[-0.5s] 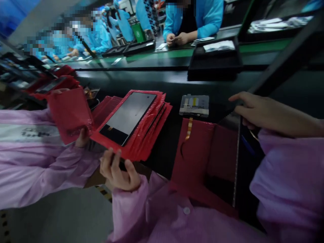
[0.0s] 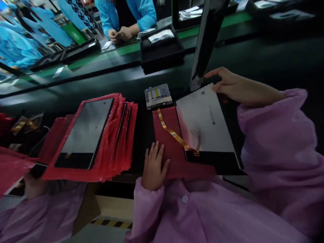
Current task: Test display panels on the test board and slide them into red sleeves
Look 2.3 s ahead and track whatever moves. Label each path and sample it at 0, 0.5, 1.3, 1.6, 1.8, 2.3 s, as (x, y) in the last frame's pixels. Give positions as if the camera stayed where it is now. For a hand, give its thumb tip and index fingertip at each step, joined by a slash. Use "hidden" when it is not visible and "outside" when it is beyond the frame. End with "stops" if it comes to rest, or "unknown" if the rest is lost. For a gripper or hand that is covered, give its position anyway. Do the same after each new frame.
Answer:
display panel: (207, 128) (188, 136) (185, 136) stops
left hand: (167, 159)/(164, 145) (166, 158)/(164, 143) (171, 159)/(167, 144) (172, 159)/(167, 143) (174, 160)/(168, 144) (174, 160)/(167, 142)
right hand: (211, 88)/(204, 79) (192, 105)/(189, 98) (183, 161)/(180, 162) stops

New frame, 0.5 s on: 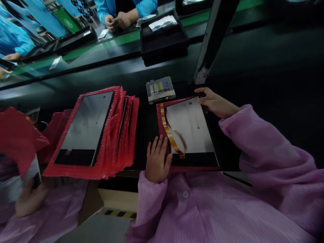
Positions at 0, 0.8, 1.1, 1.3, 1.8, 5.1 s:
gold ribbon cable: (170, 135) (174, 132) (175, 130) (177, 128) hidden (162, 131)
left hand: (170, 154)/(167, 138) (175, 155)/(170, 140) (175, 155)/(170, 139) (177, 156)/(171, 140) (178, 156)/(170, 138) (177, 167)/(178, 157)
right hand: (198, 99)/(194, 92) (187, 157)/(184, 158) stops

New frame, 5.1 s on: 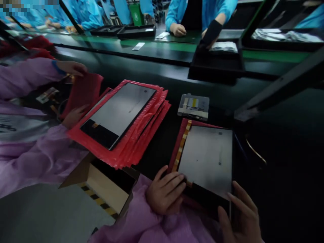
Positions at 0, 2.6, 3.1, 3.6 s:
display panel: (208, 165) (242, 218) (217, 188) (151, 107)
red bubble-wrap sleeve: (195, 162) (202, 168) (198, 150) (121, 79)
gold ribbon cable: (181, 148) (155, 169) stops
left hand: (181, 196)/(186, 185) outside/(223, 210) (183, 233)/(191, 188) (77, 139)/(69, 117)

